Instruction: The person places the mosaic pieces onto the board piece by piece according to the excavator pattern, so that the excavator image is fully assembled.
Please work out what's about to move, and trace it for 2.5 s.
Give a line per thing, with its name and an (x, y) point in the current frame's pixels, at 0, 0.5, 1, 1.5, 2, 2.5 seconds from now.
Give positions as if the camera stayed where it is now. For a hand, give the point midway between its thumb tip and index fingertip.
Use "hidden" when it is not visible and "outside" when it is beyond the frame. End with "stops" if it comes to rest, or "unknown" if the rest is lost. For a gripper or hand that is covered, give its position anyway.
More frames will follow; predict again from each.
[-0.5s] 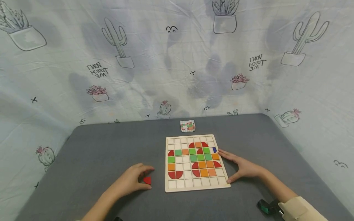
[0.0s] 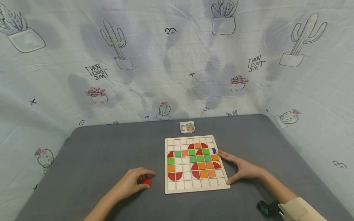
red quarter-circle mosaic piece: (147, 182) (155, 179) (201, 171) (217, 170) stops
left hand: (150, 183) (159, 179) (205, 173) (220, 173) stops

